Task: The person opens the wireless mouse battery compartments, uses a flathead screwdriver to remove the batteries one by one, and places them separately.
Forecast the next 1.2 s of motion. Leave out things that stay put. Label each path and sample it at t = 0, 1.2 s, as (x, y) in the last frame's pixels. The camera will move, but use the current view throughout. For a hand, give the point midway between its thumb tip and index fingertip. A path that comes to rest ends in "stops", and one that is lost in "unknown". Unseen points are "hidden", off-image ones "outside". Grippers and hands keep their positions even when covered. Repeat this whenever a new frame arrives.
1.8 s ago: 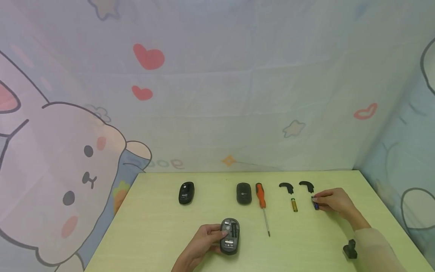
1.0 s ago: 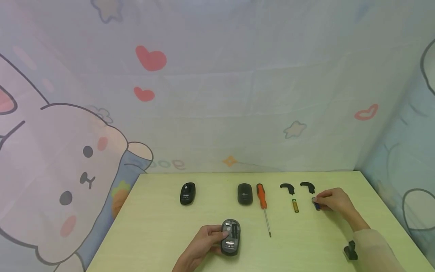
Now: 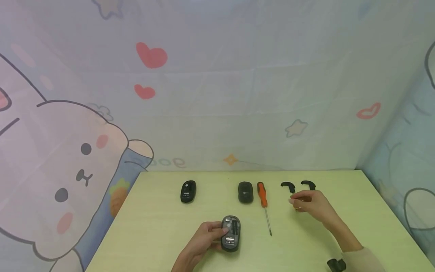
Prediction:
right hand: (284, 196) (235, 226)

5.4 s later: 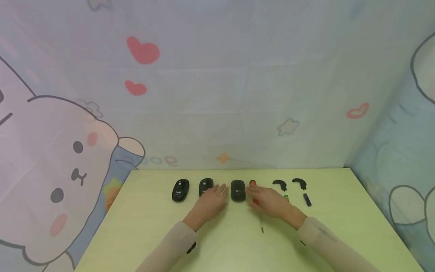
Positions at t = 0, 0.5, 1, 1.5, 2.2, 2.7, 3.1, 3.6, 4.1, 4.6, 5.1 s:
dark gray wireless mouse: (238, 190) (238, 190) (238, 190) (238, 190) (236, 194) (236, 194) (239, 202) (240, 216) (239, 221) stops
left hand: (225, 192) (232, 192) (234, 189) (234, 189) (234, 190) (234, 188) (234, 193) (233, 207) (233, 212) stops
right hand: (244, 194) (239, 193) (239, 191) (238, 191) (236, 191) (238, 185) (239, 191) (241, 203) (240, 208) stops

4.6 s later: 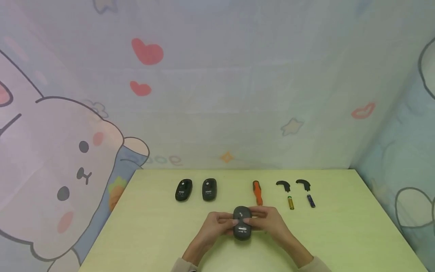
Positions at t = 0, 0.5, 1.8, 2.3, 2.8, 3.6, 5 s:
black curved battery cover: hidden hidden hidden (248, 205) (256, 195) (290, 177) (326, 178)
right hand: (242, 209) (240, 208) (244, 207) (247, 202) (257, 193) (291, 176) (319, 178)

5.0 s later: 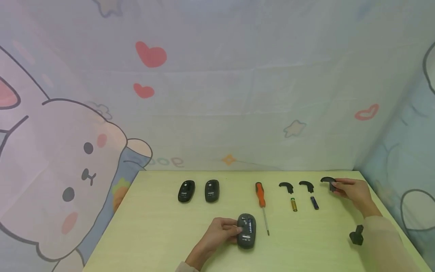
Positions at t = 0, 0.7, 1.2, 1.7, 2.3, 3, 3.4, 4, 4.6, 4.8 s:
dark gray wireless mouse: (246, 230) (244, 231) (244, 232) (243, 233) (243, 233) (242, 234) (238, 231) stops
left hand: (239, 221) (237, 222) (236, 223) (236, 224) (237, 223) (236, 224) (233, 222) stops
right hand: (323, 179) (326, 181) (326, 181) (325, 176) (306, 171) (280, 177) (267, 178) (256, 184) (256, 188) (256, 188)

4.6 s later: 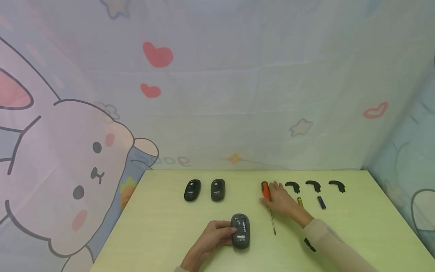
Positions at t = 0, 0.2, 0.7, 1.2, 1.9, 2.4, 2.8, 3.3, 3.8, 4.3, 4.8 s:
orange-handled screwdriver: (268, 202) (268, 202) (269, 202) (271, 198) (272, 194) (271, 188) (271, 187) (269, 187) (268, 194) (265, 198) (265, 200)
right hand: (262, 187) (262, 188) (262, 188) (263, 193) (265, 184) (267, 174) (266, 176) (265, 177) (265, 186) (262, 192) (262, 194)

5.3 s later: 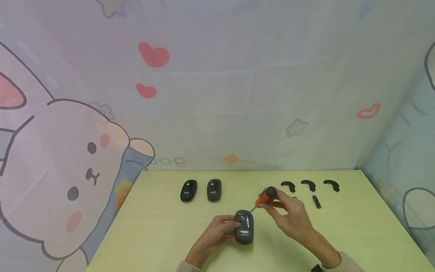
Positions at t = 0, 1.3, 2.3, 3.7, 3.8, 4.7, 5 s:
dark gray wireless mouse: (244, 227) (245, 227) (246, 231) (250, 240) (251, 240) (249, 235) (245, 235)
orange-handled screwdriver: (260, 202) (256, 209) (259, 203) (263, 191) (263, 192) (271, 193) (274, 193)
left hand: (239, 217) (241, 215) (242, 219) (246, 227) (247, 227) (244, 222) (240, 221)
right hand: (258, 197) (252, 203) (254, 198) (258, 180) (258, 180) (267, 175) (270, 176)

